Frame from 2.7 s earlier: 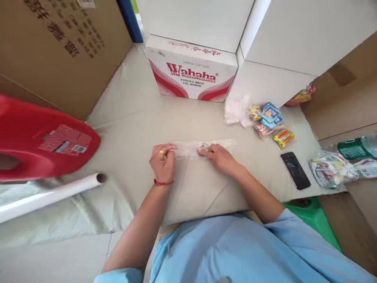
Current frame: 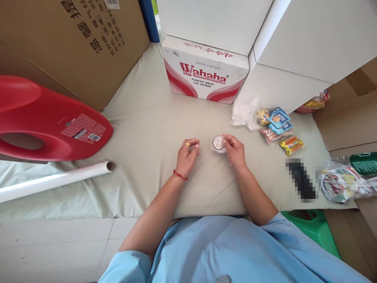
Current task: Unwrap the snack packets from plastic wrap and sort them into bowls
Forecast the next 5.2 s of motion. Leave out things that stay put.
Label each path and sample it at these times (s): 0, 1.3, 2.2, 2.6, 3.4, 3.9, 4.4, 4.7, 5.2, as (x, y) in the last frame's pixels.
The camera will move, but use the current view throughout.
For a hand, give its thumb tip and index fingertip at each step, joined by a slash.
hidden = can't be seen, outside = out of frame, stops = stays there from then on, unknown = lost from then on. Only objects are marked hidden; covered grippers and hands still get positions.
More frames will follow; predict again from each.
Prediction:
small round disc: (219, 143) (211, 148) (252, 133) (256, 131) (258, 133) stops
clear plastic wrap piece: (219, 146) (211, 148) (252, 134) (256, 132) (258, 135) stops
clear plastic wrap sheet: (250, 115) (250, 115) (250, 115) (250, 115) (256, 114) (214, 156) (213, 152) (211, 142) (209, 144)
left hand: (197, 146)/(199, 142) (205, 148)/(204, 148) (202, 149)/(203, 149) (203, 149)/(202, 149) (203, 149)/(202, 148) (210, 157)/(211, 153) (203, 150)/(200, 147) (193, 147)/(190, 144) (210, 144)/(207, 149)
right hand: (223, 140)/(221, 137) (215, 147)/(213, 143) (257, 134)/(258, 132) (263, 131)/(262, 130) (256, 127)/(253, 125) (214, 164)/(214, 162) (228, 155)/(231, 155) (225, 143)/(229, 144) (221, 143)/(221, 145)

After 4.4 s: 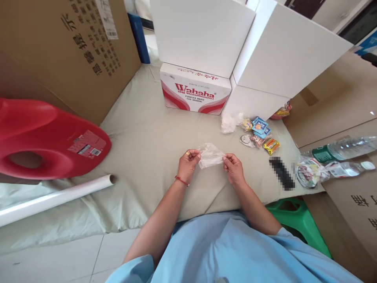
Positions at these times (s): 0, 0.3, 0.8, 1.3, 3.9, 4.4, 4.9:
clear plastic wrap sheet: (210, 156) (207, 147) (206, 148) (209, 143) (210, 152) (209, 152) (220, 174)
white plastic bowl: hidden hidden hidden hidden (170, 113) (132, 115) (146, 138)
left hand: (201, 155)/(197, 153) (193, 154)/(188, 151) (207, 149)/(204, 155) (208, 150)/(203, 153) (170, 108)/(173, 112) (151, 126)/(142, 136) (176, 152)/(176, 146)
right hand: (223, 157)/(224, 158) (219, 148)/(222, 149) (215, 148)/(215, 150) (213, 144)/(212, 147) (229, 148)/(226, 149) (229, 148)/(226, 149) (244, 149)/(240, 148)

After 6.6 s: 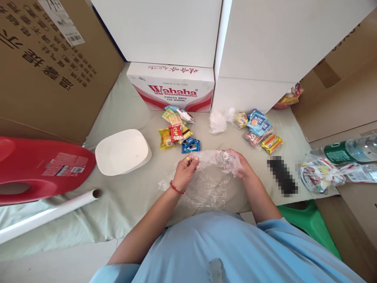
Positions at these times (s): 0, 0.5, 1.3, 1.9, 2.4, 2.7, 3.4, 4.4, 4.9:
small round disc: (225, 159) (218, 161) (210, 153) (197, 161) (149, 171) (112, 180) stops
clear plastic wrap piece: (217, 159) (207, 160) (203, 154) (191, 157) (187, 142) hidden hidden (185, 191) (207, 151)
clear plastic wrap sheet: (200, 189) (200, 189) (200, 189) (200, 189) (200, 189) (200, 189) (182, 189) (189, 179) (189, 179)
left hand: (199, 157)/(197, 164) (188, 152)/(189, 150) (178, 155)/(182, 154) (176, 161)/(183, 162) (173, 133)/(186, 136) unknown
right hand: (223, 156)/(223, 156) (223, 156)/(219, 159) (224, 150)/(221, 151) (201, 147)/(198, 150) (224, 151)/(224, 151) (229, 153)/(229, 154) (195, 161)/(193, 158) (181, 204)/(171, 174) (232, 142)/(233, 141)

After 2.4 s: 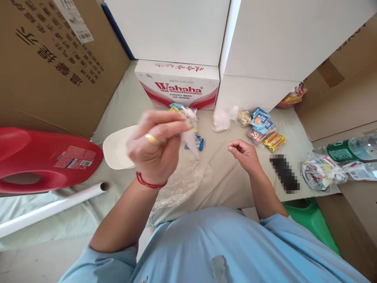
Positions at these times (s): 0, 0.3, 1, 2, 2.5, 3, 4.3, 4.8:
small round disc: (156, 166) (118, 173) stops
clear plastic wrap piece: (191, 138) hidden hidden (190, 186) (210, 149) (228, 115) stops
clear plastic wrap sheet: (184, 182) (184, 182) (185, 184) (193, 173) stops
right hand: (228, 146)/(228, 146) (232, 149)/(232, 149) (199, 156)/(196, 154) (186, 196)/(176, 168) (236, 138)/(236, 137) (244, 98)/(240, 99) (224, 117)/(225, 110) (199, 170)/(193, 165)

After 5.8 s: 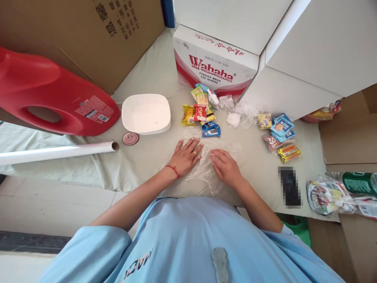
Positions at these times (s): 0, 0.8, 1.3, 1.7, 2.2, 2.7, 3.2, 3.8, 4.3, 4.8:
clear plastic wrap sheet: (203, 167) (202, 164) (200, 160) (200, 160) (200, 160) (200, 160) (200, 160) (200, 160) (201, 151) (203, 148)
blue snack packet: (211, 130) (211, 130) (208, 131) (217, 154) (205, 160) (217, 156) (199, 161) (201, 158) stops
left hand: (200, 155)/(204, 146) (192, 165)/(194, 150) (193, 165)/(194, 150) (197, 162)/(198, 147) (189, 165)/(192, 153) (189, 166)/(188, 151) (187, 164)/(189, 150) (174, 172)/(182, 160) (174, 164)/(175, 166) (159, 158)/(165, 153)
right hand: (211, 165)/(204, 159) (221, 158)/(216, 156) (211, 125)/(208, 119) (224, 148)/(223, 153) (209, 166)/(202, 157) (219, 151)/(212, 148) (198, 165)/(195, 155) (207, 174)/(204, 166) (219, 168)/(217, 170) (230, 146)/(226, 146)

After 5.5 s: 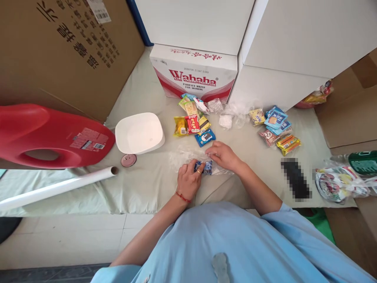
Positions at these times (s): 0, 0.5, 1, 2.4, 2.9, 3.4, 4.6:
clear plastic wrap piece: (239, 111) (239, 111) (239, 111) (239, 111) (239, 111) (239, 111) (231, 167)
clear plastic wrap sheet: (197, 163) (196, 165) (207, 163) hidden (273, 118) hidden (270, 111)
blue snack packet: (203, 167) (201, 167) (208, 166) hidden (273, 118) hidden (270, 111)
left hand: (199, 171)/(205, 164) (163, 166)/(164, 157) (210, 173)/(213, 169) (193, 179)/(198, 177) (192, 178)/(196, 176) (192, 178)/(196, 176) (218, 186)/(212, 160)
right hand: (209, 156)/(204, 156) (205, 176)/(200, 175) (210, 180)/(202, 178) (202, 165)/(200, 160) (280, 122)/(278, 116) unknown

